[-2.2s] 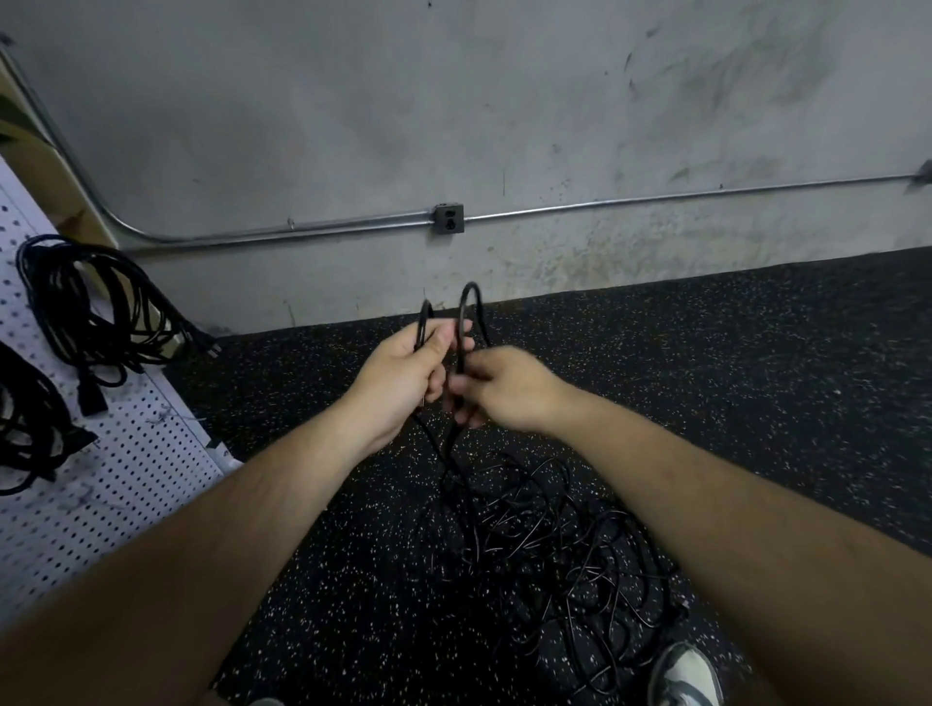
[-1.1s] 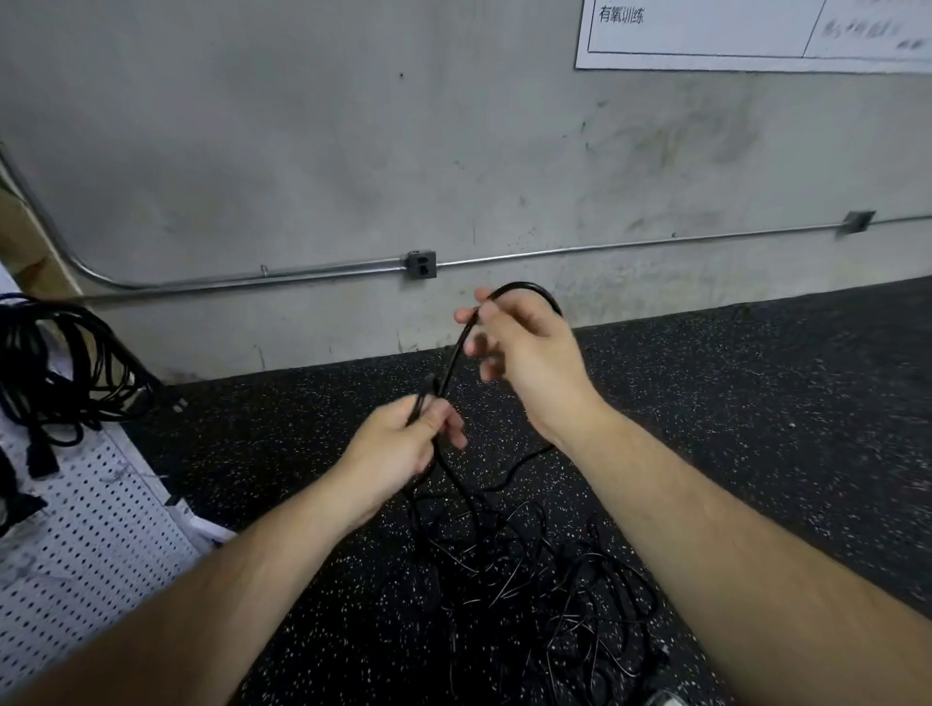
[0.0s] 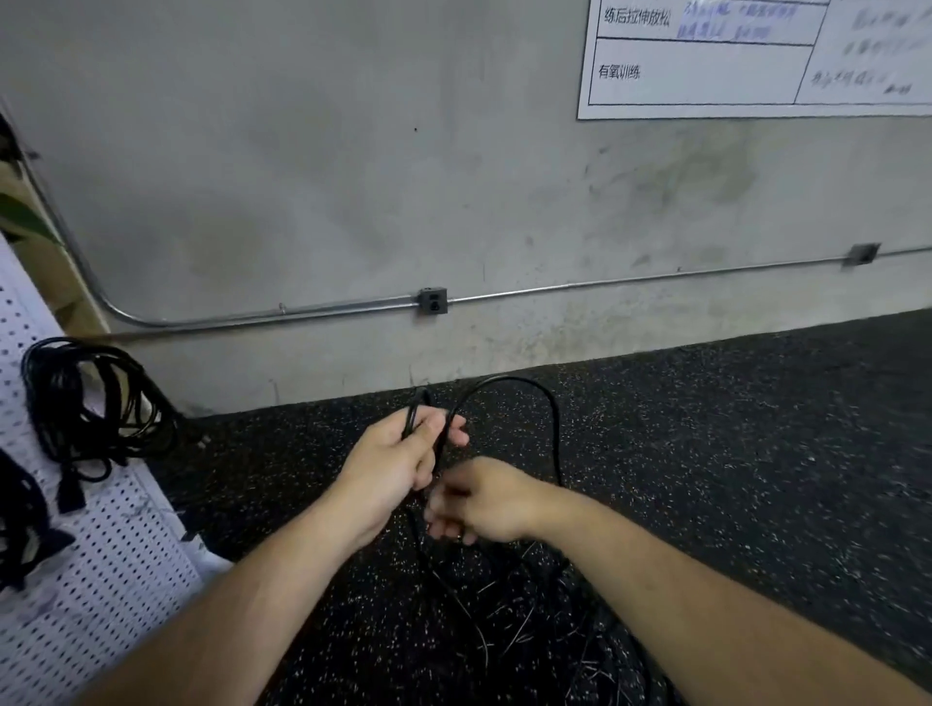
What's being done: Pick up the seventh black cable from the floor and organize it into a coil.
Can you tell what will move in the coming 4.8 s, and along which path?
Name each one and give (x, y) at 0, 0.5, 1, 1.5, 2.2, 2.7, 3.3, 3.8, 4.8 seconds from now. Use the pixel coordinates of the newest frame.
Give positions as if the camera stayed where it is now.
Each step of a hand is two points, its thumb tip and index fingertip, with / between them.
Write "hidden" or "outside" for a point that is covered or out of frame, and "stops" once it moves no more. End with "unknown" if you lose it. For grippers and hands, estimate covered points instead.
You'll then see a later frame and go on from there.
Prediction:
black power cable: (469, 393) (484, 394) (427, 396) (485, 444) (438, 427) (487, 421) (438, 447) (407, 340) (438, 365)
left hand: (434, 417)/(460, 425) (424, 422)/(448, 420) (420, 405)/(444, 411) (473, 499)/(477, 510) (421, 409)/(440, 420) (444, 425)/(463, 440) (404, 373)/(440, 422) (379, 407)/(395, 417) (410, 408)/(426, 418)
right hand: (437, 498)/(431, 509) (441, 420)/(434, 441) (427, 504)/(423, 518) (504, 354)/(486, 358) (464, 425)/(474, 462) (541, 404)/(540, 413) (430, 504)/(426, 491) (449, 389)/(443, 397) (504, 363)/(495, 356)

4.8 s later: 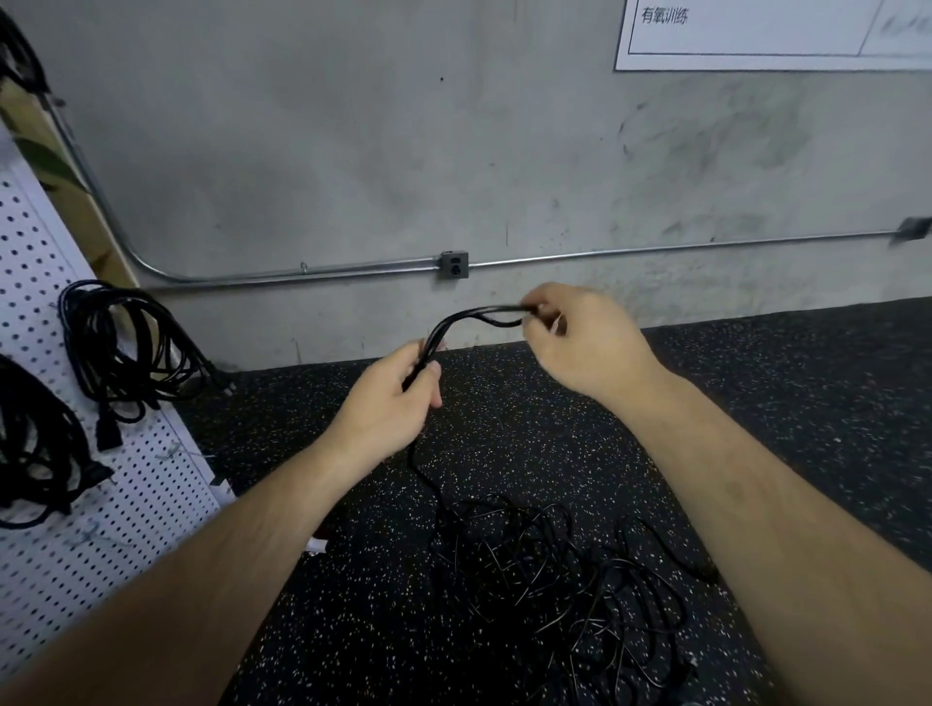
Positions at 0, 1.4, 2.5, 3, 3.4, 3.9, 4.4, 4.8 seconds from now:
black power cable: (463, 316) (468, 344) (348, 281) (471, 343) (452, 319) (413, 296) (416, 301) (445, 312)
left hand: (433, 358)/(449, 368) (476, 418)/(482, 413) (336, 307)/(345, 304) (466, 369)/(453, 348) (426, 353)/(420, 348) (381, 322)/(379, 311) (363, 341)/(361, 333) (390, 339)/(407, 341)
right hand: (531, 316)/(522, 310) (520, 289)/(516, 256) (511, 442)/(524, 457) (500, 352)/(507, 354) (509, 395)/(539, 389) (555, 437)/(580, 407) (526, 372)/(529, 392) (523, 363)/(501, 352)

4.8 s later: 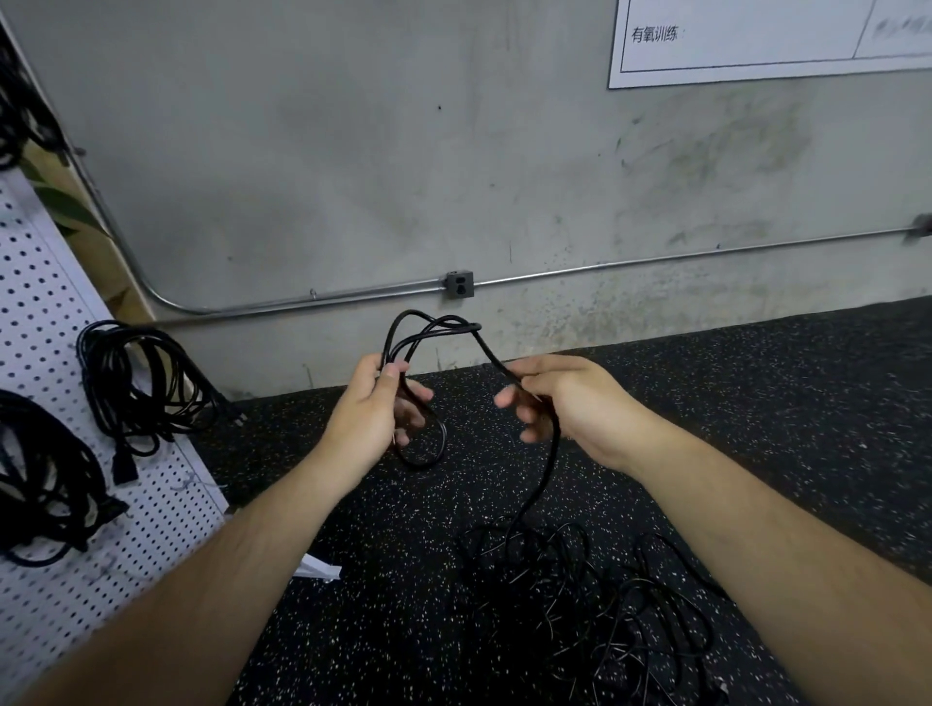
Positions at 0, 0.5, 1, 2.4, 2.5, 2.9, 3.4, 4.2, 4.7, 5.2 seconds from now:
black power cable: (444, 338) (468, 364) (485, 400) (502, 396) (502, 396) (494, 422) (509, 410) (500, 429) (474, 399) (465, 393)
left hand: (391, 366)/(408, 367) (422, 381)/(429, 359) (392, 376)/(393, 365) (459, 378)/(487, 405) (462, 409)/(463, 396) (460, 395)/(459, 394) (471, 393)/(474, 410) (472, 390)/(470, 429) (432, 344)/(427, 401) (449, 368)/(458, 422)
right hand: (524, 385)/(501, 375) (528, 376)/(512, 391) (552, 361)/(539, 357) (522, 342)/(501, 350) (528, 344)/(507, 352) (505, 338)/(494, 358) (558, 328)/(544, 308) (504, 344)/(498, 328) (510, 371)/(497, 350) (501, 327)/(510, 345)

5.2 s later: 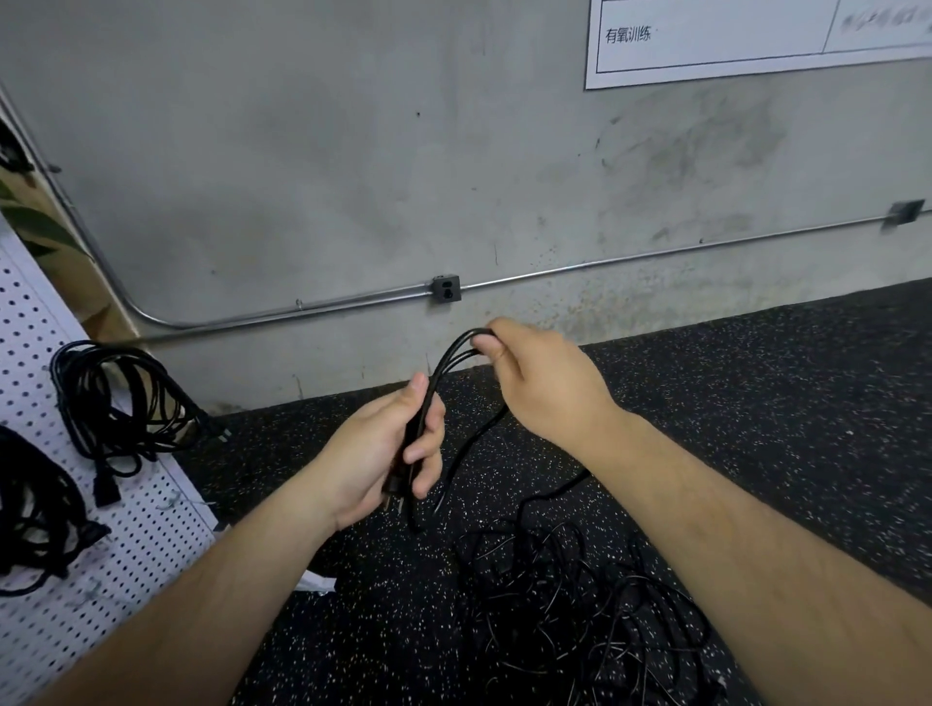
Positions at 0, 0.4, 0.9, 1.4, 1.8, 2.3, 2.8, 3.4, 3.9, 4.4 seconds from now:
black power cable: (444, 400) (458, 361) (386, 334) (411, 357) (374, 362) (447, 399) (479, 422) (493, 409) (457, 453) (362, 348)
left hand: (427, 376)/(437, 430) (402, 357)/(416, 396) (368, 334)/(393, 363) (396, 352)/(410, 389) (332, 337)/(343, 371) (424, 380)/(426, 420) (435, 414)/(464, 458) (443, 415)/(447, 436) (458, 382)/(480, 426) (265, 274)/(276, 296)
right hand: (478, 333)/(489, 350) (503, 331)/(483, 327) (441, 465)/(449, 464) (449, 428)/(470, 430) (502, 376)/(488, 394) (452, 388)/(466, 332) (500, 369)/(518, 378) (512, 350)/(502, 359) (455, 374)/(442, 387) (461, 426)/(462, 473)

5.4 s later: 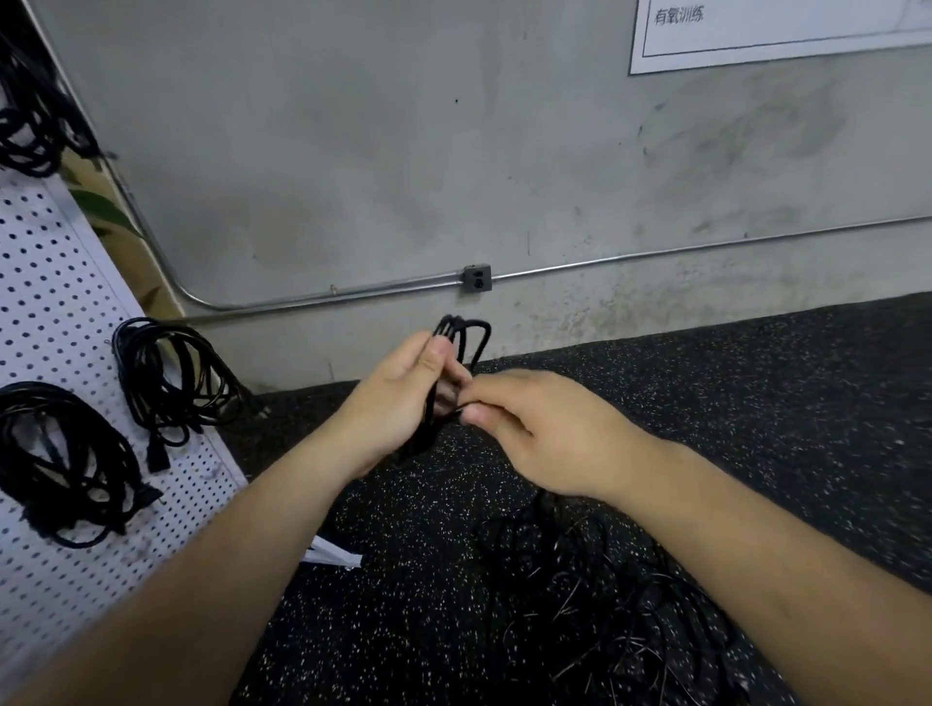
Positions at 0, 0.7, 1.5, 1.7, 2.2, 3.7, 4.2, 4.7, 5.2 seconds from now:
black power cable: (449, 371) (428, 356) (435, 375) (414, 382) (462, 424) (451, 392) (424, 355) (379, 360) (405, 379)
left hand: (439, 339)/(455, 374) (366, 275)/(367, 311) (364, 294)/(391, 329) (368, 293)/(392, 324) (484, 382)/(486, 405) (400, 297)/(409, 326) (350, 268)/(371, 298) (307, 286)/(329, 308) (426, 342)/(436, 335)
right hand: (466, 408)/(459, 417) (530, 416)/(542, 448) (484, 445)/(490, 460) (479, 470)/(472, 472) (460, 421)/(486, 428) (505, 422)/(514, 445) (496, 463)/(504, 483) (533, 403)/(527, 423) (459, 471)/(460, 473)

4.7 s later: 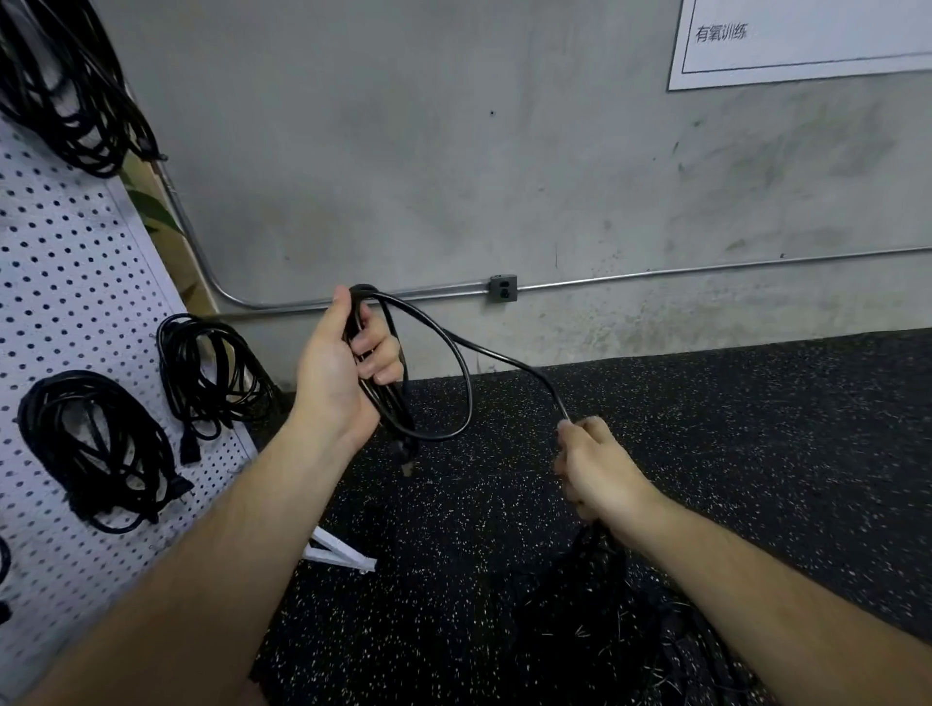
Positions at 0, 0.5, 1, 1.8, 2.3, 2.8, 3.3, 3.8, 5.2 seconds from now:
black power cable: (412, 367) (438, 388) (483, 440) (454, 386) (445, 433) (482, 443) (477, 446) (467, 403) (452, 388)
left hand: (347, 291)/(369, 314) (460, 352)/(470, 345) (503, 390)/(493, 416) (418, 306)/(430, 323) (440, 335)/(447, 382) (498, 366)/(496, 405) (475, 341)/(474, 376) (422, 305)/(434, 344) (389, 294)/(417, 326)
right hand: (564, 418)/(556, 439) (488, 483)/(487, 485) (497, 416)/(546, 408) (533, 481)/(546, 478) (570, 381)/(557, 403) (538, 381)/(537, 388) (481, 429)/(480, 398) (471, 434)/(481, 459) (482, 500)/(475, 489)

